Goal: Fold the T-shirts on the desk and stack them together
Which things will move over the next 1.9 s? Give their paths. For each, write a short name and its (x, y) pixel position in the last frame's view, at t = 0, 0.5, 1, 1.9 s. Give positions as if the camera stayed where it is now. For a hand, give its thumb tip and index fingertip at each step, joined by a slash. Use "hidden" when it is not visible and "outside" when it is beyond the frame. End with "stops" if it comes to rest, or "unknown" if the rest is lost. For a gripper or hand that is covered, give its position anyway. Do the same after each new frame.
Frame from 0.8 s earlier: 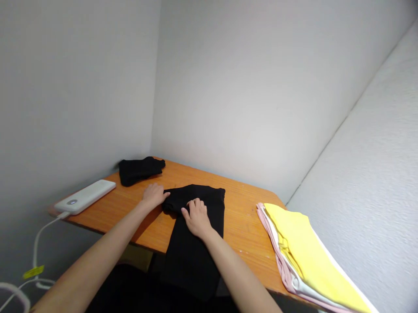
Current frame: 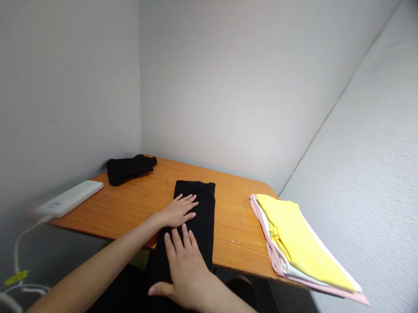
black T-shirt: (192, 228) (187, 232) (186, 242) (194, 229)
left hand: (196, 215)/(199, 205) (159, 262)/(178, 222) (154, 255)/(171, 250) (175, 216)/(170, 224)
right hand: (146, 287)/(166, 233) (221, 289)/(205, 242) (220, 262)/(207, 257) (218, 234)/(224, 240)

